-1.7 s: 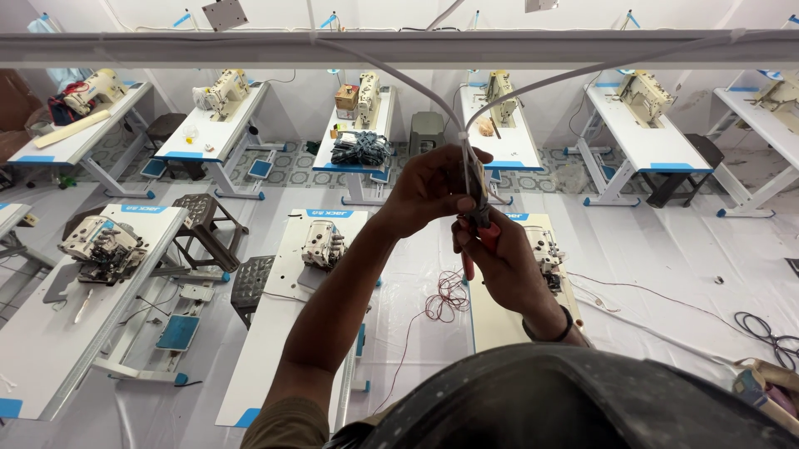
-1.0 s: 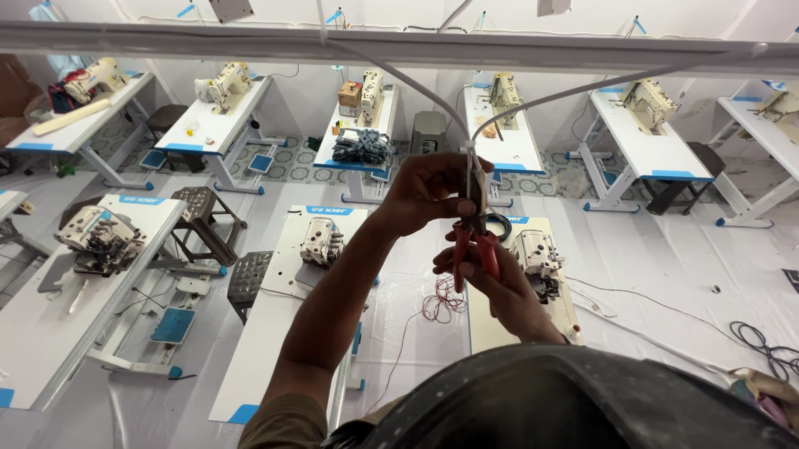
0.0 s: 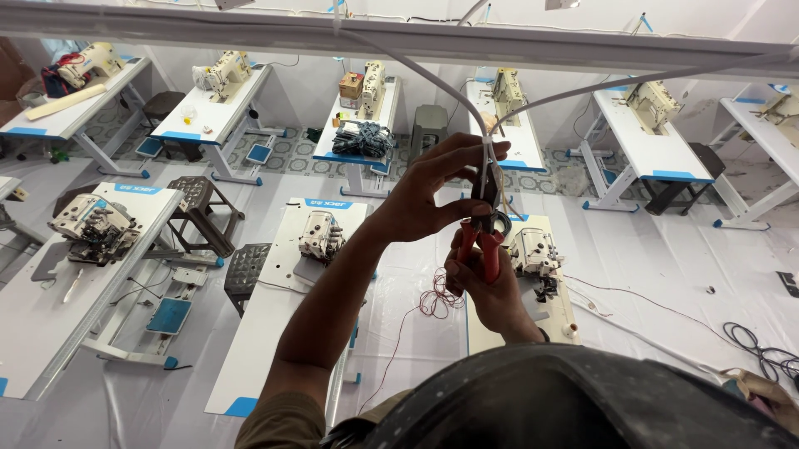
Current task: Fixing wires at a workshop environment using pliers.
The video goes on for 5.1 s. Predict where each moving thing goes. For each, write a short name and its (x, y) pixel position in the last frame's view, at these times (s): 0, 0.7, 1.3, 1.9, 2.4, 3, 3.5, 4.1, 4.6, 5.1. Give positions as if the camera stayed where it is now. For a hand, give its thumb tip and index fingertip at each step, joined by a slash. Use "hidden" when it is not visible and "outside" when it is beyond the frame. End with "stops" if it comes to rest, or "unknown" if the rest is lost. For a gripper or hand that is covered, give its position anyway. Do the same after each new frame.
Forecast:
red-handled pliers: (482, 228) (481, 225) (483, 224) (481, 224) (493, 232) (493, 233) (491, 231) (493, 240) (488, 236) (486, 238)
tied white electrical cables: (487, 141) (485, 138) (485, 146) (482, 150) (481, 139) (469, 129) (466, 129) (467, 119) (471, 124) (472, 131)
left hand: (490, 211)/(505, 148) (483, 181)/(498, 154) (479, 173)/(493, 159) (480, 179)/(490, 165) (477, 173)/(490, 159) (478, 169)/(482, 154) (474, 167)/(480, 150) (471, 199)/(475, 176) (467, 176)/(465, 169) (466, 173)/(462, 172)
right hand: (449, 265)/(451, 245) (448, 264)/(452, 244) (448, 260)/(454, 239) (453, 253)/(455, 234) (481, 254)/(477, 225) (483, 262)/(476, 235) (484, 264)/(474, 238) (485, 262)/(480, 244) (483, 261)/(478, 241) (479, 257)/(478, 248)

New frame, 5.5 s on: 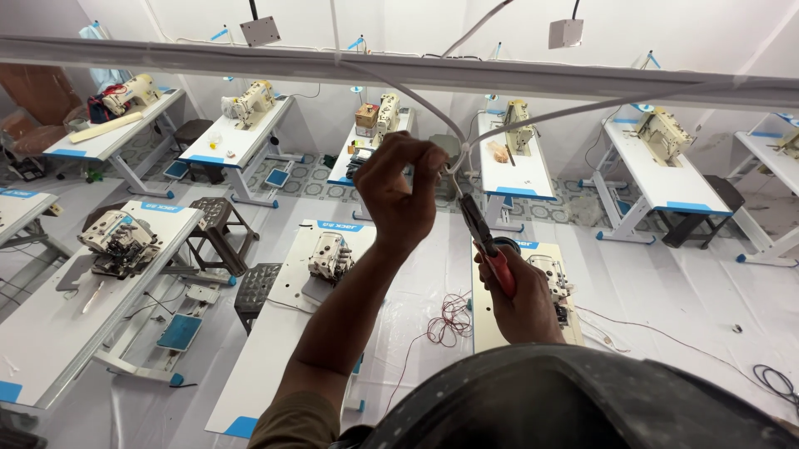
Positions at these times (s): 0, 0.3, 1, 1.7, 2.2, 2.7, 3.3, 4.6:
red-handled pliers: (488, 246) (492, 246) (546, 277) (512, 249) (524, 245) (532, 250) (501, 248) (478, 210)
tied white electrical cables: (464, 148) (465, 148) (476, 152) (480, 150) (485, 149) (488, 150) (481, 157) (468, 143)
left hand: (442, 151)/(444, 161) (440, 127)/(443, 137) (474, 193)/(468, 152) (479, 190)/(467, 175) (481, 205)/(482, 182) (484, 210)/(486, 181) (448, 177)/(453, 180) (461, 161)/(457, 151)
right hand: (484, 268)/(481, 259) (487, 265)/(484, 254) (498, 239)/(505, 236) (490, 204)/(496, 197) (487, 203)/(487, 203) (496, 205)/(499, 198) (495, 204)/(501, 204) (470, 175)/(488, 174)

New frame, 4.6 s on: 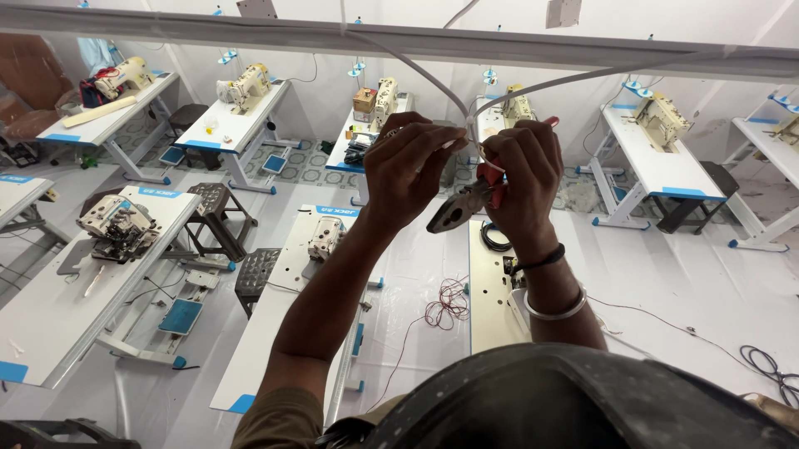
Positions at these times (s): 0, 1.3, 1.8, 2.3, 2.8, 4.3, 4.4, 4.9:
red-handled pliers: (481, 192) (492, 235) (493, 229) (501, 224) (537, 206) (527, 225) (519, 226) (471, 231)
left hand: (464, 141)/(461, 130) (478, 188)/(477, 178) (476, 185)/(477, 187) (469, 185)/(464, 175) (465, 177)/(465, 176) (456, 187)/(456, 187) (462, 186)/(463, 183) (471, 175)/(479, 161)
right hand: (474, 156)/(491, 155) (467, 175)/(476, 170) (477, 172)/(484, 171) (480, 173)/(484, 174) (478, 180)/(476, 179) (486, 182)/(500, 162) (477, 174)/(494, 166) (454, 190)/(480, 169)

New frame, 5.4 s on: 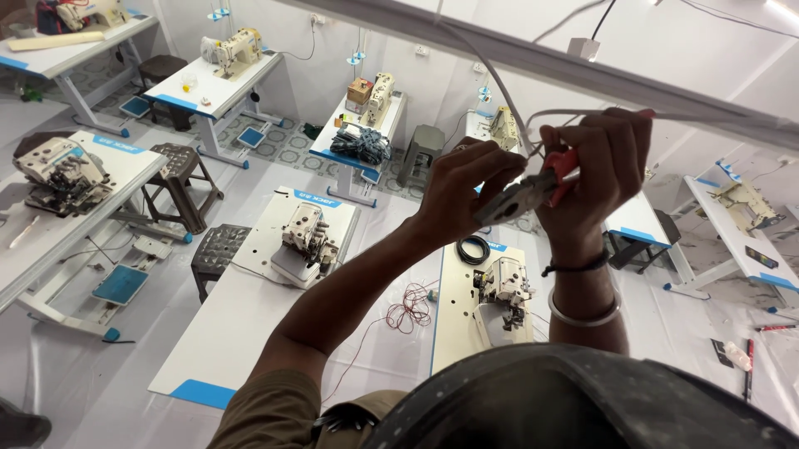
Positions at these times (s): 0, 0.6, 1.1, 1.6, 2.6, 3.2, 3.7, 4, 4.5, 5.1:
red-handled pliers: (549, 178) (542, 152) (616, 172) (576, 192) (583, 165) (576, 177) (587, 175) (586, 201) (548, 269) (495, 275)
tied white electrical cables: (527, 140) (527, 135) (541, 131) (540, 130) (538, 129) (539, 140) (538, 144) (519, 140) (509, 142) (498, 145)
left hand: (521, 175)/(521, 162) (498, 175)/(516, 150) (527, 166)/(538, 156) (527, 162)/(541, 159) (539, 164)/(547, 154) (533, 167)/(544, 155) (526, 171)/(538, 159) (506, 163)/(518, 156) (499, 177)/(498, 174) (482, 181)/(509, 173)
right hand: (538, 124)/(559, 143) (543, 94)/(564, 124) (588, 131)/(583, 144) (534, 177)/(545, 160) (597, 184)/(598, 141) (548, 171)/(565, 177) (612, 169)/(611, 178) (556, 210)/(562, 210) (536, 261)/(527, 252) (482, 272)/(470, 259)

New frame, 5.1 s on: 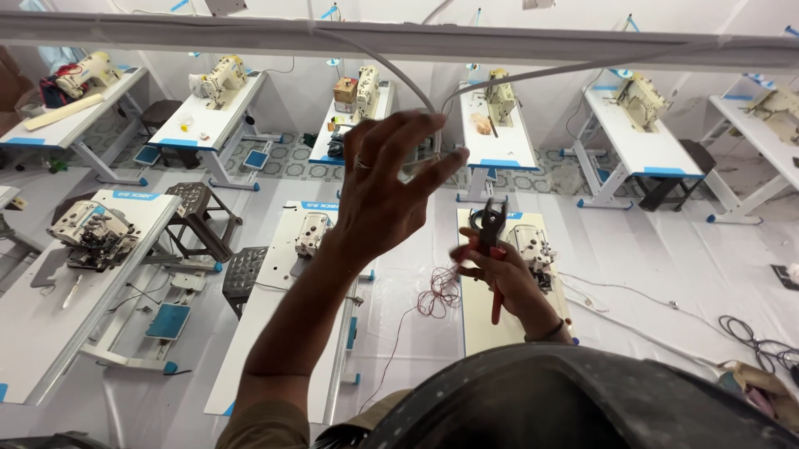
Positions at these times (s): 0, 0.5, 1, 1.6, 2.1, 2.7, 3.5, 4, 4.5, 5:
red-handled pliers: (488, 248) (483, 255) (466, 302) (509, 236) (484, 188) (487, 182) (507, 175) (558, 168) (513, 190) (497, 180)
tied white electrical cables: (438, 121) (429, 124) (433, 132) (434, 132) (442, 123) (446, 120) (439, 111) (444, 101) (449, 88) (461, 99)
left hand: (434, 162)/(453, 148) (444, 167)/(458, 159) (455, 175)/(461, 160) (459, 164)/(459, 160) (463, 155)/(461, 150) (459, 154)/(453, 156) (483, 159)/(469, 140) (483, 152)/(474, 147) (481, 145)/(476, 135) (485, 152)/(484, 145)
right hand: (473, 248)/(461, 236) (470, 262)/(488, 217) (462, 311)/(469, 279) (498, 248)/(501, 221) (462, 210)/(475, 164) (488, 190)/(499, 139) (496, 184)/(503, 156) (517, 179)/(521, 151) (486, 207)/(495, 163) (466, 199)/(473, 174)

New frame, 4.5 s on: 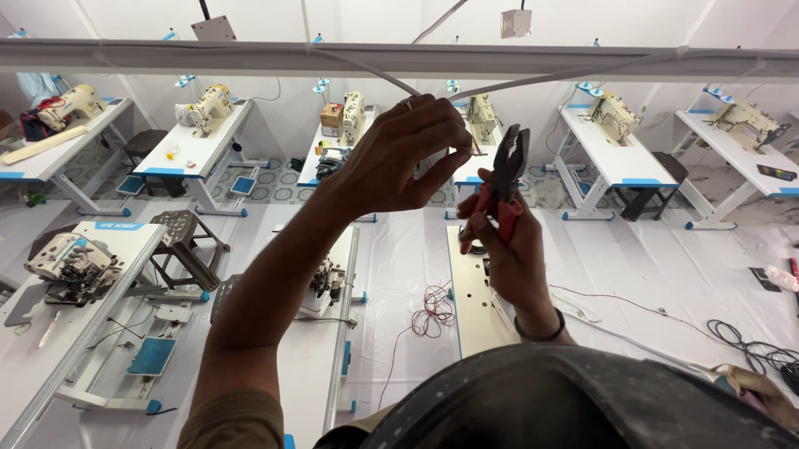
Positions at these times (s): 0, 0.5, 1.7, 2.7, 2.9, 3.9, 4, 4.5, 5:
red-handled pliers: (499, 198) (485, 190) (508, 189) (458, 220) (460, 230) (462, 203) stops
tied white electrical cables: (434, 106) (446, 115) (434, 118) (437, 123) (439, 124) (440, 129) stops
left hand: (466, 156)/(462, 148) (471, 163)/(470, 157) (478, 186)/(458, 162) (451, 172)/(456, 160) (452, 176)/(457, 163) (462, 172)/(464, 162) (463, 172)/(465, 160) (464, 185)/(460, 167) (468, 184)/(450, 168)
right hand: (475, 215)/(482, 174) (456, 208)/(461, 184) (481, 203)/(487, 169) (438, 241)/(439, 198) (440, 247)/(445, 207) (437, 222)/(441, 204) (439, 220)/(443, 206) (447, 219)/(452, 208) (447, 222)/(447, 206)

